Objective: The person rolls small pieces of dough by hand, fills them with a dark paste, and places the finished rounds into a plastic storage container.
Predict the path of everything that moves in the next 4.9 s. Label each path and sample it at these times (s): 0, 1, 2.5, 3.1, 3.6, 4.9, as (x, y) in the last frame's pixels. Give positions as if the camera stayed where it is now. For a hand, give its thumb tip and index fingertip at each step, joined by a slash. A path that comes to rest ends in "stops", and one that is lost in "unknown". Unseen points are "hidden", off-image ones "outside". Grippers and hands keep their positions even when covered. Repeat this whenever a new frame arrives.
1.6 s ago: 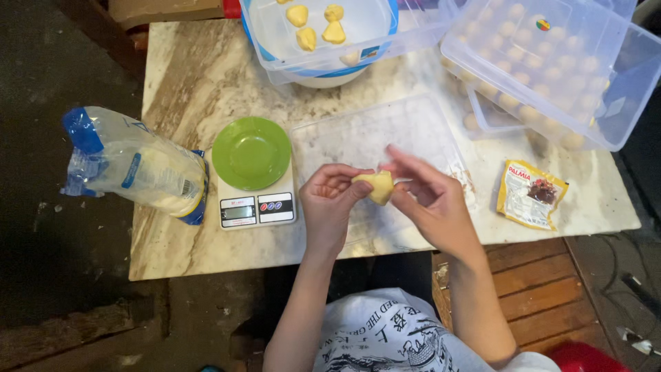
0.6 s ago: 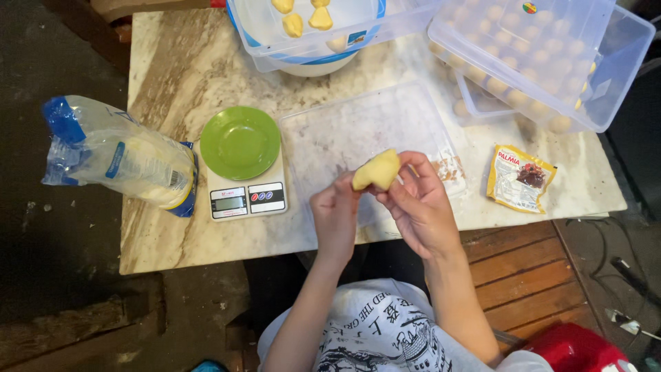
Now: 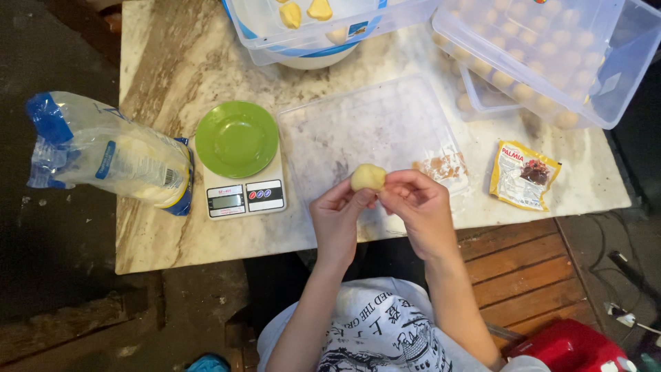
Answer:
yellow dough piece: (368, 178) (378, 177) (366, 142) (365, 142) (374, 134) (350, 151)
left hand: (373, 190)/(364, 173) (370, 182)/(342, 153) (355, 94)/(349, 95) (356, 94)/(346, 96) (354, 94)/(345, 94) (360, 91)/(340, 94)
right hand: (380, 194)/(387, 179) (398, 178)/(386, 162) (352, 178)/(358, 145) (364, 177)/(356, 150) (359, 133)/(364, 133) (334, 158)/(339, 159)

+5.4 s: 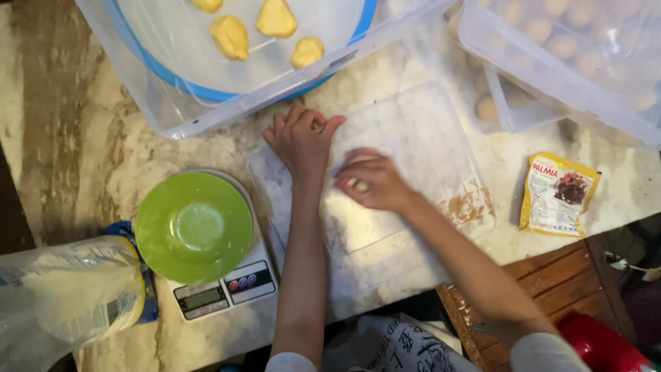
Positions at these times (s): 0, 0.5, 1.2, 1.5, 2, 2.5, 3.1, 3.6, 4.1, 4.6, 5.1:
yellow dough piece: (358, 185) (375, 208) (349, 189) (350, 191) (381, 189) hidden hidden (358, 182) (372, 210) (365, 219) (358, 229)
right hand: (338, 184)/(338, 181) (368, 219)/(356, 215) (335, 198)/(333, 192) (334, 198)/(332, 196) (365, 192)/(365, 192) (343, 247)/(345, 247) (342, 253)/(349, 249) (338, 186)/(337, 184) (356, 218)/(351, 219) (338, 241)/(339, 240) (336, 247)/(347, 212)

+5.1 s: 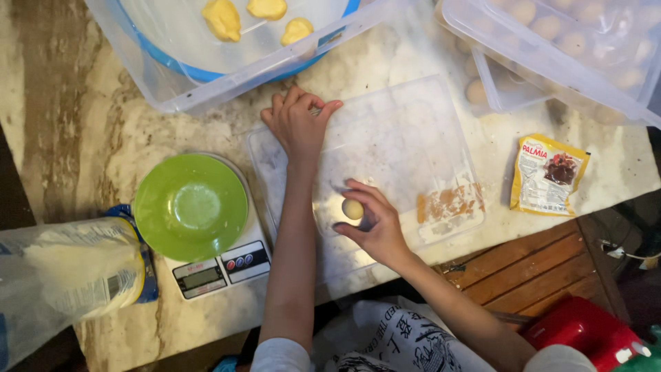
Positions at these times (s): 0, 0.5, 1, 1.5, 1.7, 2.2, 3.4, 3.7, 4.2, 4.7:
yellow dough piece: (352, 209) (368, 212) (377, 298) (394, 342) (397, 323) (409, 364) (415, 359) stops
left hand: (344, 106)/(321, 110) (353, 173)/(346, 157) (375, 298)/(364, 244) (384, 353)/(376, 300) (412, 348)/(391, 292) (405, 357)/(394, 305) (417, 368)/(412, 292) (417, 356)/(401, 302) (427, 363)/(399, 307) (430, 369)/(399, 307)
right hand: (331, 227)/(342, 193) (352, 226)/(368, 199) (387, 343)/(390, 303) (406, 370)/(404, 339) outside/(435, 344) outside/(423, 362) outside/(426, 371) outside/(433, 370) outside outside/(440, 366)

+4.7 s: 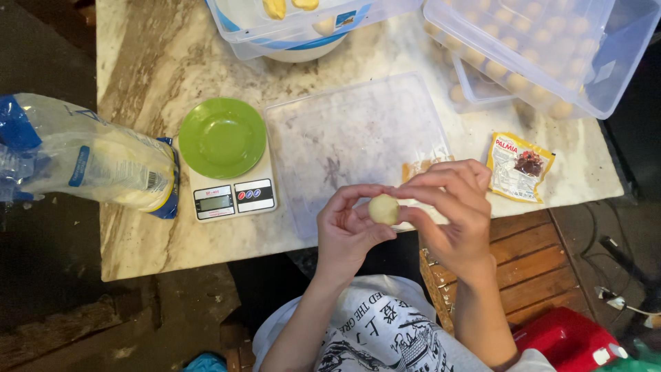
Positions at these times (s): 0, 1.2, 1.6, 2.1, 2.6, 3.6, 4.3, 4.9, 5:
yellow dough piece: (383, 210) (425, 194) (418, 187) (445, 148) (484, 138) hidden hidden hidden hidden
clear plastic lid with round sticker: (517, 25) (517, 25) (517, 25) (517, 25) (517, 25) (517, 25) outside outside outside
left hand: (394, 231)/(376, 191) (406, 227)/(376, 183) (385, 222)/(379, 212) (384, 220)/(381, 218) (382, 220)/(381, 214) (360, 233)/(363, 222) (430, 103)/(421, 72) (604, 11)/outside (551, 20)/outside
right hand: (394, 209)/(396, 193) (418, 198)/(431, 188) (416, 193)/(417, 181) (440, 154)/(445, 139) (497, 138)/(490, 122) (597, 34)/(599, 29) (625, 7)/outside outside outside

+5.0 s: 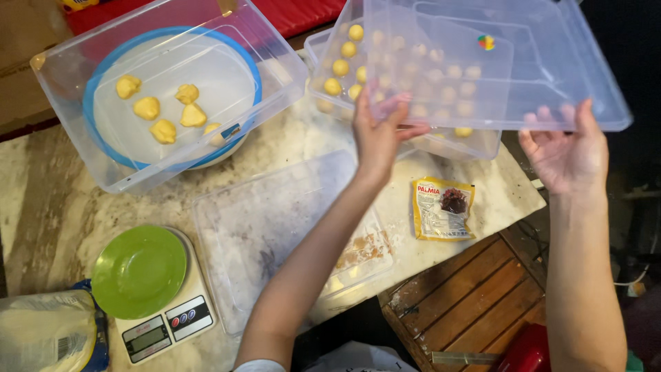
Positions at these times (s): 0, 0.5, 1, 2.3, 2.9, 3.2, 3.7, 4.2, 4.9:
clear plastic lid with round sticker: (491, 57) (426, 58) (416, 65) (413, 72) (413, 72) (412, 66) (420, 80) (415, 75) (413, 95)
left hand: (406, 105)/(374, 82) (336, 91)/(319, 82) (328, 93)/(312, 97) (321, 95)/(306, 95) (319, 98)/(307, 99) (317, 90)/(309, 97) (316, 91)/(312, 95) (316, 92)/(315, 97) (422, 230)/(426, 216)
right hand: (591, 100)/(565, 113) (514, 123)/(522, 118) (498, 130)/(511, 115) (495, 115)/(493, 116) (507, 38)/(504, 47) outside/(455, 16) outside/(368, 5) (514, 38)/(527, 66) (489, 253)/(480, 222)

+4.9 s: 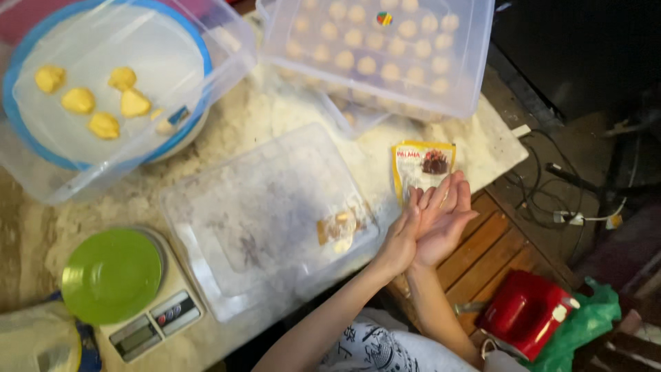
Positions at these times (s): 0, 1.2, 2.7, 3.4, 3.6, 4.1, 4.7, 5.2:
yellow dough piece: (103, 126) (103, 126) (103, 126) (103, 126) (103, 126) (103, 126) (126, 131) (36, 117)
yellow Palmia margarine packet: (424, 168) (408, 243) (413, 157) stops
left hand: (406, 198)/(410, 181) (393, 218)/(392, 226) (231, 175)/(228, 163) (217, 175)/(216, 179) (215, 176)/(214, 181) stops
right hand: (475, 214)/(465, 183) (407, 223)/(396, 207) (302, 216)/(280, 203) (265, 232)/(271, 197) (279, 245)/(282, 205) (237, 284)/(241, 275) (137, 132)/(118, 126) (28, 115)/(14, 109)

